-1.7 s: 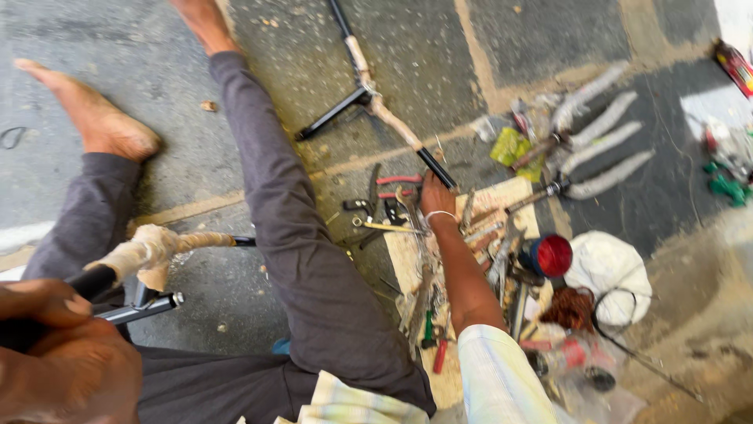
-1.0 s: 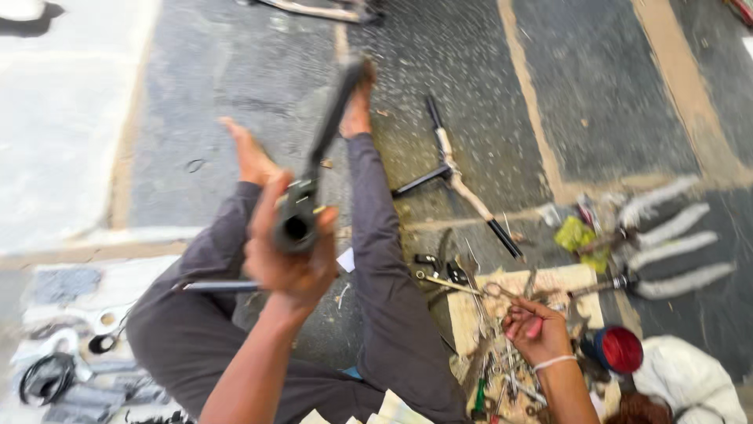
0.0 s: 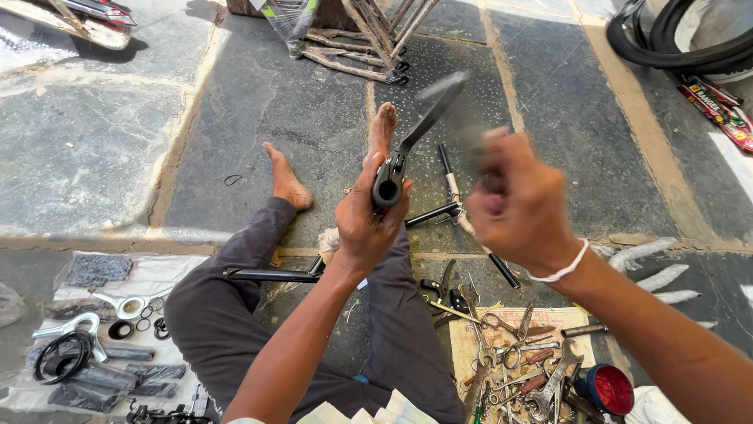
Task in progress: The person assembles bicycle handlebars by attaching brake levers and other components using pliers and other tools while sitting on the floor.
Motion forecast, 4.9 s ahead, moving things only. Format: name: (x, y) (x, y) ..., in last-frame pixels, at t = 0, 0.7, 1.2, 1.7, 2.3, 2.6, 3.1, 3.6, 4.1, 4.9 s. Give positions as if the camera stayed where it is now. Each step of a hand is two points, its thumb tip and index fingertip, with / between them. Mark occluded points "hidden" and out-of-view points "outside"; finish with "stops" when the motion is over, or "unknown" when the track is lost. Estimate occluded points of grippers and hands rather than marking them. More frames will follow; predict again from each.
paper-wrapped black handlebar with stem: (338, 240) (343, 238) (353, 221) (351, 228) (350, 236) (350, 230) (347, 231) (333, 230) (279, 222) (333, 343)
pink-handled pliers: (476, 147) (418, 193) (563, 82) (501, 107) (654, 163) (467, 166) (431, 192) (399, 237) (429, 256) (487, 310)
black brake lever with brass adjuster: (412, 139) (416, 134) (392, 137) (399, 155) (400, 170) (400, 178) (398, 188) (377, 184) (213, 168) (243, 338)
left hand: (407, 190)/(375, 159) (414, 191)/(376, 157) (379, 216)/(360, 185) (371, 226)/(352, 234) (368, 225)/(352, 231) (365, 225)/(353, 229) (362, 222)/(347, 229) (352, 216)/(341, 220) (246, 190)/(240, 199) (270, 370)/(295, 376)
right hand: (487, 176)/(488, 146) (464, 219)/(471, 200) (533, 151)/(530, 128) (499, 170)/(494, 168) (555, 186)/(545, 185) (458, 227)/(462, 243) (421, 235)/(416, 247) (404, 275)/(398, 279) (424, 295)/(427, 284) (471, 323)/(479, 320)

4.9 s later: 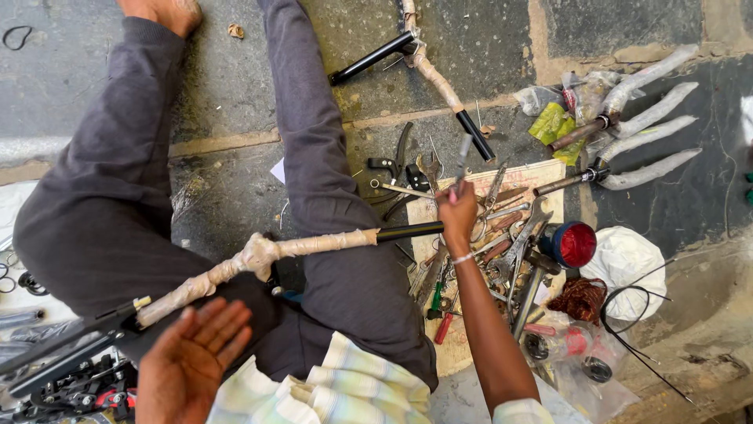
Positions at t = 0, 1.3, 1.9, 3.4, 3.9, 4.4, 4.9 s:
pink-handled pliers: (460, 174) (497, 197) (453, 183) stops
black brake lever with silver adjuster: (393, 160) (393, 160) (375, 147) (409, 270) (304, 283) (345, 309) (345, 319)
left hand: (189, 314)/(227, 305) (388, 233)/(397, 240) (286, 271)/(295, 270) (381, 267)/(370, 244) (302, 277)/(300, 264) (340, 309)/(333, 291) (345, 318)/(336, 299)
right hand: (440, 192)/(450, 188) (468, 196)/(477, 207) (369, 173)/(385, 162) (469, 238)/(476, 224) (475, 235)/(467, 235) (385, 324)/(378, 328) (386, 320)/(372, 342)

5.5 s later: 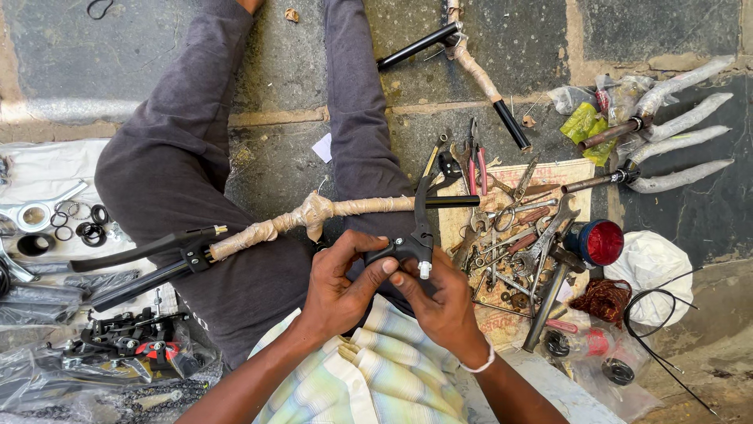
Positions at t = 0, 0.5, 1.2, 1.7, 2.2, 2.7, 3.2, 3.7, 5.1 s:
pink-handled pliers: (476, 159) (476, 159) (462, 151) (508, 211) (538, 238) (493, 246) (467, 253) (517, 247) (535, 235)
black brake lever with silver adjuster: (419, 233) (343, 187) (375, 188) (474, 159) (492, 182) (476, 186) (468, 186) (472, 182) (448, 176)
small Allen key: (468, 232) (508, 210) hidden hidden hidden hidden hidden hidden hidden
left hand: (392, 262)/(383, 245) (325, 205)/(328, 207) (391, 180)/(369, 173) (466, 151)/(465, 139) (483, 179)/(484, 174) (470, 178)/(471, 174) (462, 181)/(462, 173) (459, 181)/(457, 176) (442, 174)/(437, 173)
right hand: (397, 272)/(405, 267) (497, 221)/(497, 222) (456, 169)/(474, 165) (493, 230)/(489, 228) (523, 245)/(516, 246) (484, 277)/(485, 262) (479, 269)/(482, 260) (481, 263)/(489, 250) (481, 245)/(482, 242)

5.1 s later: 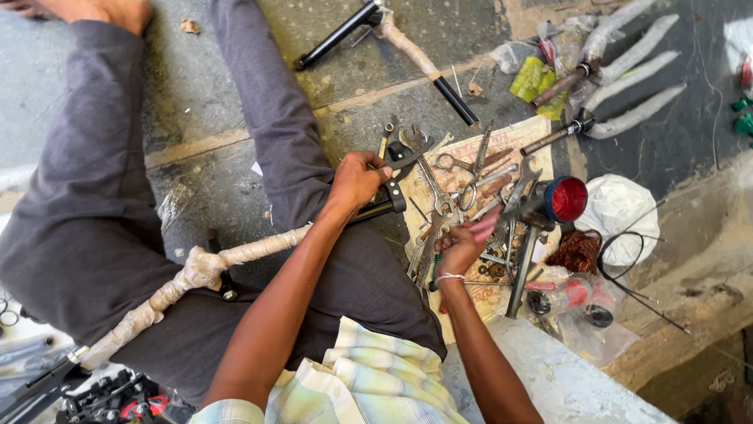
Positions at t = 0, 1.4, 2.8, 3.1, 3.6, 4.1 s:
pink-handled pliers: (497, 214) (414, 214) (493, 201) (457, 176) (443, 156) (429, 202)
black brake lever with silver adjuster: (397, 173) (382, 167) (379, 172) (388, 165) (384, 156) (379, 150)
left hand: (389, 173)/(385, 172) (370, 170)/(365, 170) (365, 172)/(360, 168) (373, 161)/(372, 158) (375, 163)/(368, 159) (374, 151)/(366, 144)
right hand: (446, 233)/(446, 230) (407, 221)/(408, 215) (472, 208)/(476, 195) (426, 188)/(426, 179) (404, 179)/(407, 179) (410, 208)/(413, 212)

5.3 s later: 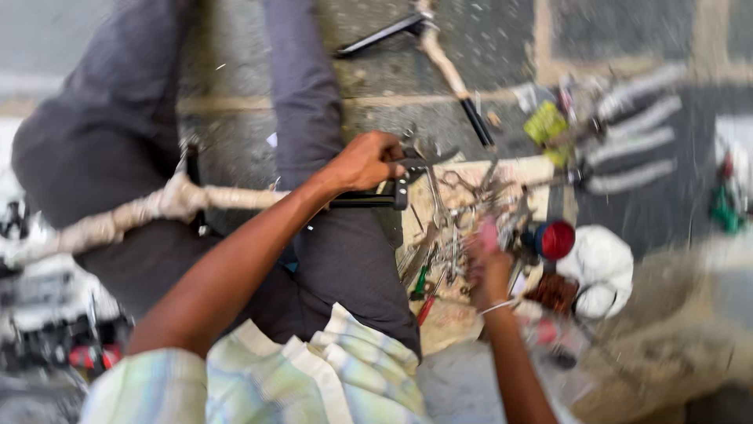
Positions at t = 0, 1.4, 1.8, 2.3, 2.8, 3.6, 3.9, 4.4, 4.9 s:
paper-wrapped black handlebar with stem: (179, 198) (179, 198) (179, 198) (258, 176) outside outside (196, 12) (63, 45) (98, 88)
pink-handled pliers: (487, 233) (514, 240) (520, 201) (508, 195) (561, 212) (578, 190) outside hidden hidden
black brake lever with brass adjuster: (6, 295) (6, 295) (6, 295) (15, 245) outside (207, 61) (170, 76) (33, 88) hidden
black brake lever with silver adjuster: (406, 168) (406, 184) (419, 167) (465, 177) (529, 187) (526, 160) (603, 3) hidden hidden
left hand: (396, 174)/(389, 166) (396, 168)/(397, 158) (402, 169)/(404, 153) (352, 181)/(331, 153) outside outside outside outside outside
right hand: (478, 242)/(470, 244) (503, 250)/(499, 255) (478, 219)/(493, 209) (463, 202)/(485, 197) (521, 212)/(529, 212) (521, 189)/(534, 181) (600, 76)/(618, 48) outside unknown

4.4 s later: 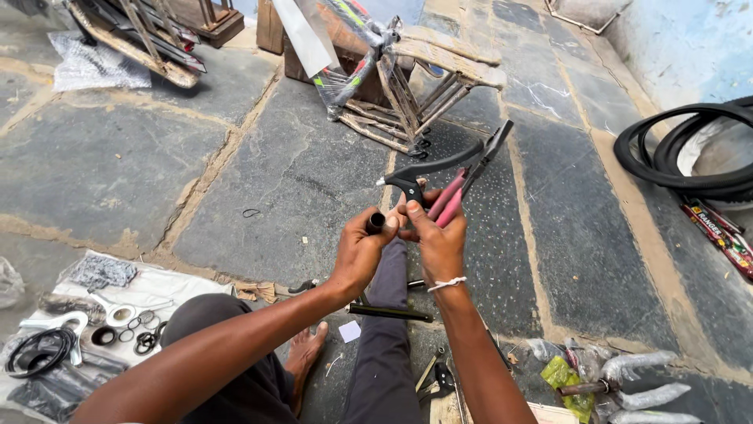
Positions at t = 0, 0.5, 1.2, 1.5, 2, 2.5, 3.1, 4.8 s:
paper-wrapped black handlebar with stem: (365, 265) (360, 275) (352, 282) (369, 281) (371, 287) (352, 271) (347, 273) (342, 271)
pink-handled pliers: (465, 183) (390, 173) (433, 229) (430, 234) (432, 239) (404, 252) (508, 192) (391, 244)
black brake lever with silver adjuster: (418, 174) (350, 178) (291, 272) (342, 283) (345, 292) (345, 275) (341, 271) (340, 251)
left hand: (393, 225)/(389, 233) (372, 235)/(356, 207) (326, 265)/(305, 247) (365, 284)/(355, 252) (373, 282)/(351, 257) (365, 269)/(347, 253) (362, 264)/(341, 251) (356, 251)/(339, 237)
right hand: (412, 205)/(424, 199) (358, 202)/(374, 188) (407, 224)/(390, 227) (390, 240)/(377, 244) (382, 248)/(379, 248) (429, 273)/(433, 237) (454, 207)/(464, 170) (416, 248)/(408, 217)

